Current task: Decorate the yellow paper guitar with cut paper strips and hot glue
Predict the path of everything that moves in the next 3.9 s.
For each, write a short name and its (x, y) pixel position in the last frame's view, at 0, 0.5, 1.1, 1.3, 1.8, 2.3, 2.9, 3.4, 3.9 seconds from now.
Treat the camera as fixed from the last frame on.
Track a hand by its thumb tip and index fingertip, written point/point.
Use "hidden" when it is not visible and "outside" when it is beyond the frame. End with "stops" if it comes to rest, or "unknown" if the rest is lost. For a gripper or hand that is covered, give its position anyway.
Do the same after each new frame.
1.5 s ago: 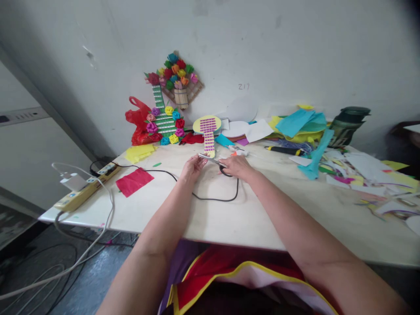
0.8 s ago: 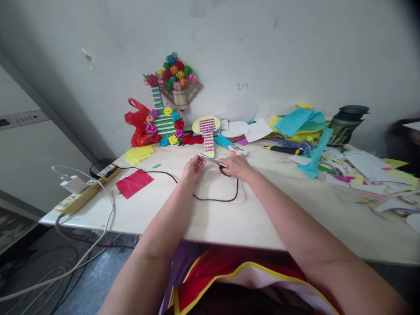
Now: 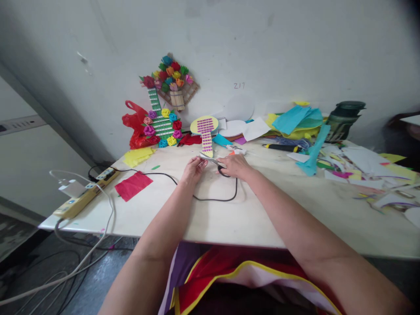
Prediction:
thin white paper strip: (203, 158) (203, 158) (204, 159) (204, 159) (205, 158) (205, 157) (208, 159) (209, 166) (209, 166)
right hand: (217, 171)/(218, 161) (217, 171)/(219, 163) (216, 171)/(218, 162) (216, 171)/(218, 161) (216, 171)/(218, 160) (215, 170)/(218, 161) (216, 163)/(219, 162) (212, 162)/(213, 156) (212, 164)/(212, 157)

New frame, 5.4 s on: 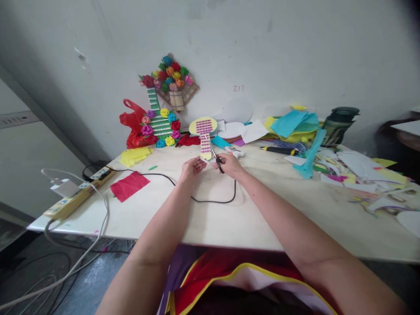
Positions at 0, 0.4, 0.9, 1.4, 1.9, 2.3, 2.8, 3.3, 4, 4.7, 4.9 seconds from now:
black-handled scissors: (217, 157) (215, 162) (215, 165) stops
right hand: (212, 165)/(212, 160) (215, 171)/(219, 165) (216, 175)/(218, 164) stops

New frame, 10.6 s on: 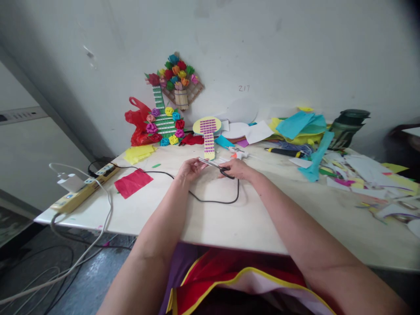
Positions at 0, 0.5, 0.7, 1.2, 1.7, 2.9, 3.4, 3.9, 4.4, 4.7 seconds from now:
black-handled scissors: (218, 167) (218, 167) (217, 167) (217, 166) (217, 166) (219, 159) (233, 159) (218, 172) stops
left hand: (198, 160)/(201, 156) (198, 159)/(201, 157) (199, 159)/(200, 157) (199, 157)/(199, 157) (200, 157)/(199, 157) (208, 158)/(205, 162) (204, 158)/(200, 158) (202, 155)/(199, 155) (208, 157)/(204, 157) (202, 152)/(203, 155)
right hand: (218, 176)/(220, 174) (217, 176)/(220, 174) (217, 176)/(220, 174) (217, 175)/(221, 174) (216, 175)/(220, 173) (219, 166)/(217, 160) (229, 164)/(230, 161) (225, 172)/(223, 171) (214, 166)/(214, 169) (217, 166)/(216, 168)

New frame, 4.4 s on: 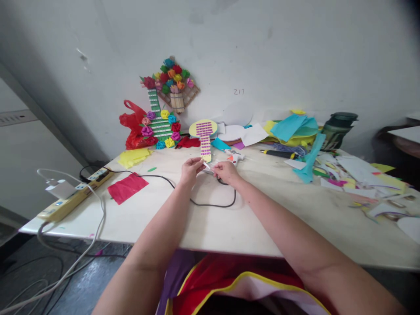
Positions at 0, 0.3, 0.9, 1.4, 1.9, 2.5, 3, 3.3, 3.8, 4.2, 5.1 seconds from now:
thin white paper strip: (207, 166) (207, 166) (209, 166) (207, 166) (207, 166) (196, 160) stops
left hand: (204, 160)/(201, 160) (199, 155)/(199, 158) (207, 163)/(204, 166) (205, 158)/(206, 157) (209, 168)/(209, 165) (197, 162)/(197, 160) (200, 162)/(199, 160) (200, 162)/(199, 160) (200, 162)/(199, 160) (190, 156)/(194, 156) (190, 157)/(192, 160)
right hand: (210, 169)/(211, 172) (213, 169)/(213, 171) (214, 168)/(214, 170) (216, 168)/(216, 169) (216, 168)/(216, 168) (218, 168)/(217, 170) (212, 165)/(213, 162) (204, 165)/(205, 160) stops

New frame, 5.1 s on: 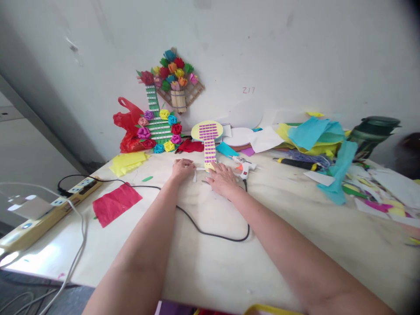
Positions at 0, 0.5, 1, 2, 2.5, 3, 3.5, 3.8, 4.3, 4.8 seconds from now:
thin white paper strip: (201, 170) (201, 169) (201, 170) (203, 171) (207, 167) (214, 160) stops
left hand: (193, 165)/(195, 168) (192, 166)/(193, 164) (194, 171)/(188, 172) (193, 166)/(192, 167) (200, 167)/(199, 168) (203, 167)/(200, 165) (200, 173)/(197, 172) (199, 172)/(198, 171) (200, 171)/(199, 170) (194, 172)/(194, 169)
right hand: (207, 178)/(208, 171) (207, 178)/(208, 171) (207, 178)/(208, 171) (207, 172)/(205, 165) (208, 164)/(208, 167) (220, 158)/(221, 163) stops

